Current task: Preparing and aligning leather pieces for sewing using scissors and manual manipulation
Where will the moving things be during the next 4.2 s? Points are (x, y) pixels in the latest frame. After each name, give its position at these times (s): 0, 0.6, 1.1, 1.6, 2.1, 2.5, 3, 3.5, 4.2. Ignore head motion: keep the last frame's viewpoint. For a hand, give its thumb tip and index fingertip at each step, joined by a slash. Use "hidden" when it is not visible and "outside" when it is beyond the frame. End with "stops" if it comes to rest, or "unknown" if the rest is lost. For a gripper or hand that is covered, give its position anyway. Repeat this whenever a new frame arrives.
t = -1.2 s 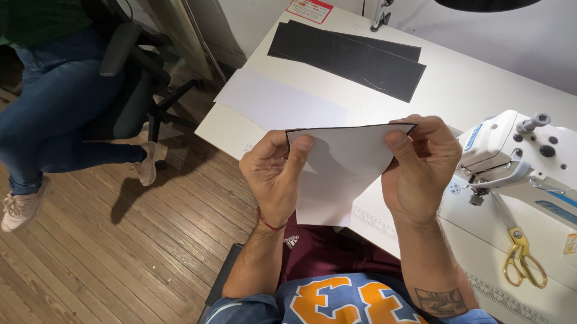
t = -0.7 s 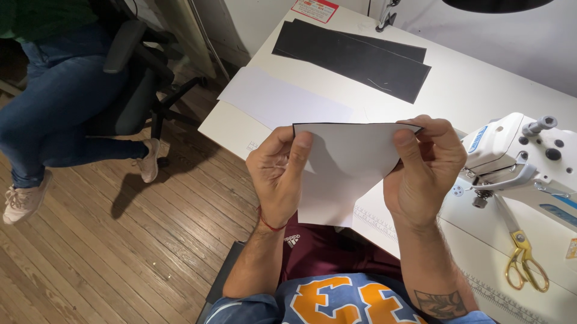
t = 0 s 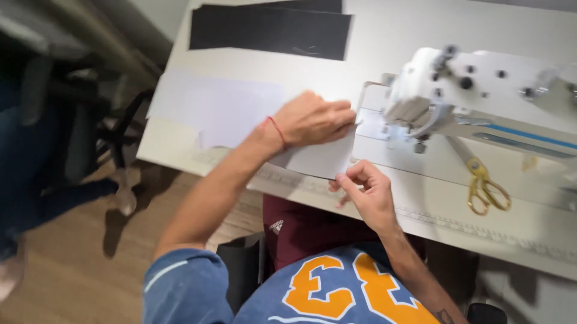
layered white and black leather pieces: (281, 151) (296, 137) (298, 133) (297, 128) (300, 126) (301, 124) (301, 125) (300, 124) (300, 129)
left hand: (350, 124)/(344, 120) (374, 142)/(373, 134) (378, 137)/(375, 116) (379, 126)/(374, 117) (381, 122)/(371, 116) (376, 120)/(369, 117) (379, 119)/(367, 120) (375, 122)/(370, 119) (378, 170)/(379, 135)
right hand: (337, 177)/(343, 181) (363, 185)/(373, 176) (367, 177)/(368, 175) (370, 174)/(371, 170) (373, 171)/(373, 166) (372, 171)/(374, 165) (372, 169)/(374, 165) (370, 169)/(370, 165) (429, 142)/(423, 144)

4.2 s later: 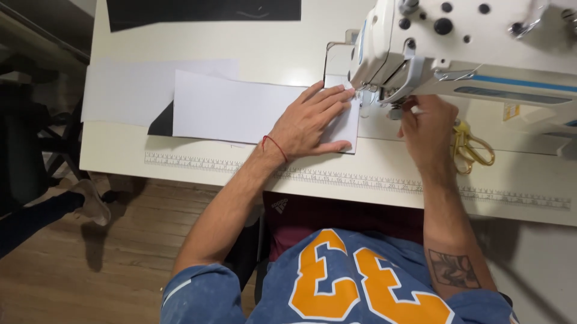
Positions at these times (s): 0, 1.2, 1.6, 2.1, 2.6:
right hand: (406, 105)/(400, 108) (515, 156)/(539, 140) (408, 173)/(410, 166) (347, 172)/(345, 153) (348, 168)/(347, 148)

